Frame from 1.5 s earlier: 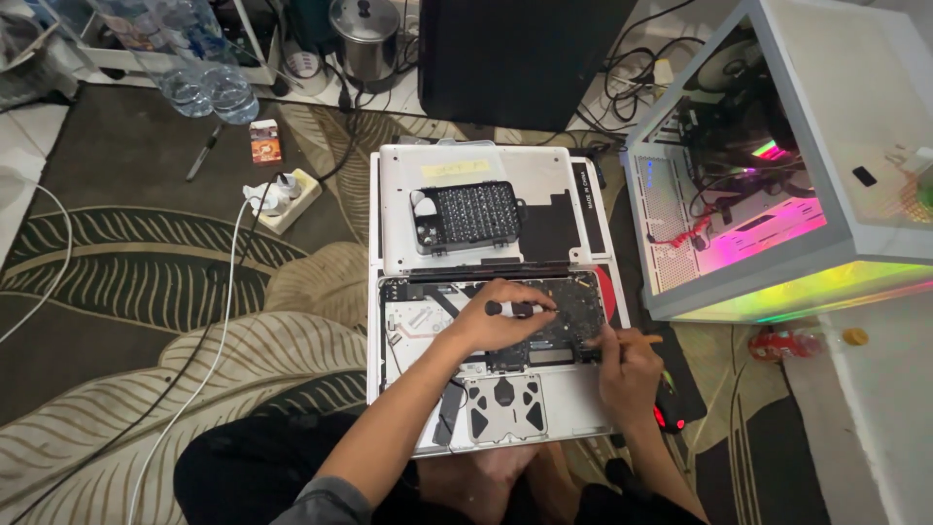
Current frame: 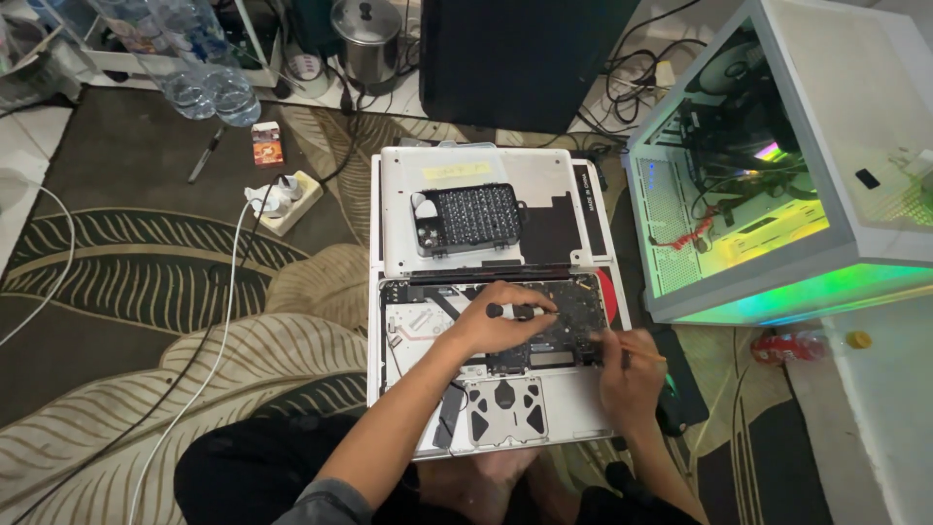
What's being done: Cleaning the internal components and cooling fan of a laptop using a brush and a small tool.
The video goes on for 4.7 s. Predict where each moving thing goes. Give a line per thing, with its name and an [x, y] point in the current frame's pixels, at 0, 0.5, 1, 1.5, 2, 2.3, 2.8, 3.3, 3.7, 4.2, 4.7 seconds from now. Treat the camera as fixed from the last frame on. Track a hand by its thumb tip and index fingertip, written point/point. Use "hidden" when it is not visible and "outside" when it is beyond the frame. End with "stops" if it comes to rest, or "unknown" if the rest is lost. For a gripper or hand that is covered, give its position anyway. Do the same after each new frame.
right hand: [606, 328]/[595, 344] [600, 318]/[599, 335] [600, 328]/[593, 350] [595, 338]/[591, 363] [597, 338]/[596, 336] [603, 319]/[602, 328] [601, 329]/[596, 340] [592, 341]/[589, 362] [589, 347]/[588, 366] [601, 338]/[595, 355] [622, 326]/[624, 334]

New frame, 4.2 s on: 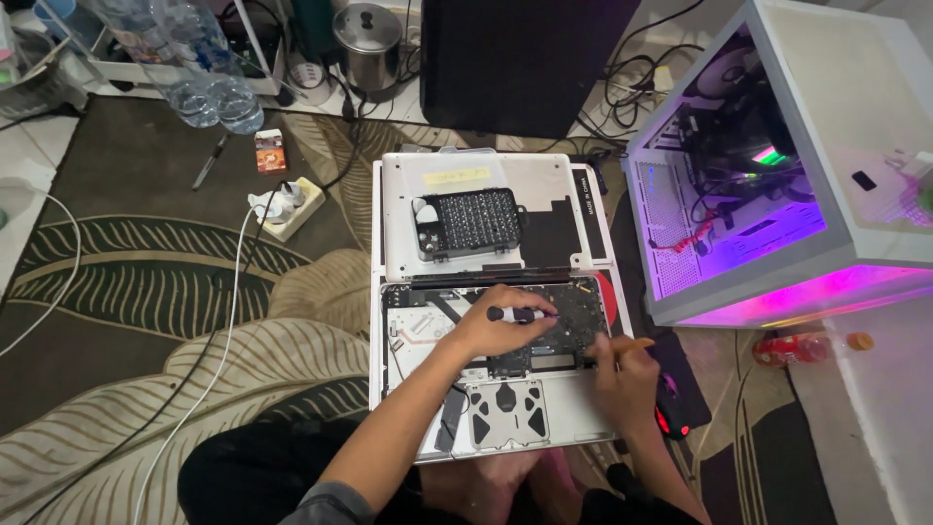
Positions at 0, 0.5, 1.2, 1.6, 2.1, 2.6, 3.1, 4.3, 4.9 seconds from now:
orange-handled brush: [620, 346] [641, 342] [626, 347] [629, 347] [625, 331] [628, 330] [606, 352] [634, 334] [626, 337]
right hand: [602, 340]/[595, 357] [622, 328]/[624, 335] [606, 336]/[605, 351] [596, 336]/[606, 349] [604, 321]/[609, 327] [611, 312]/[605, 321] [571, 346]/[584, 368] [617, 315]/[604, 334] [604, 323]/[593, 340]

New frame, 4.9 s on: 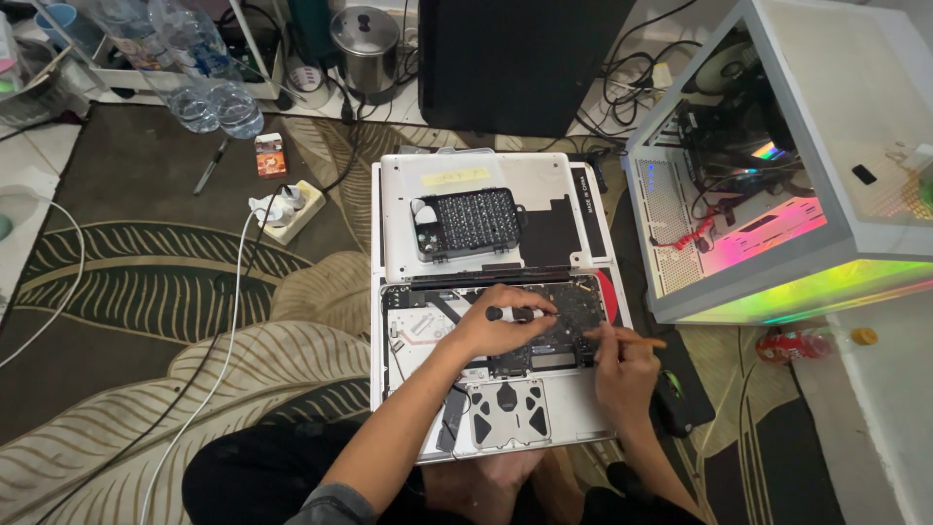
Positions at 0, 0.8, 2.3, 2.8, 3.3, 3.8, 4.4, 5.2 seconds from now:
right hand: [604, 324]/[594, 341] [587, 337]/[582, 360] [591, 333]/[584, 351] [607, 322]/[599, 333] [595, 330]/[587, 347] [595, 324]/[589, 334] stops

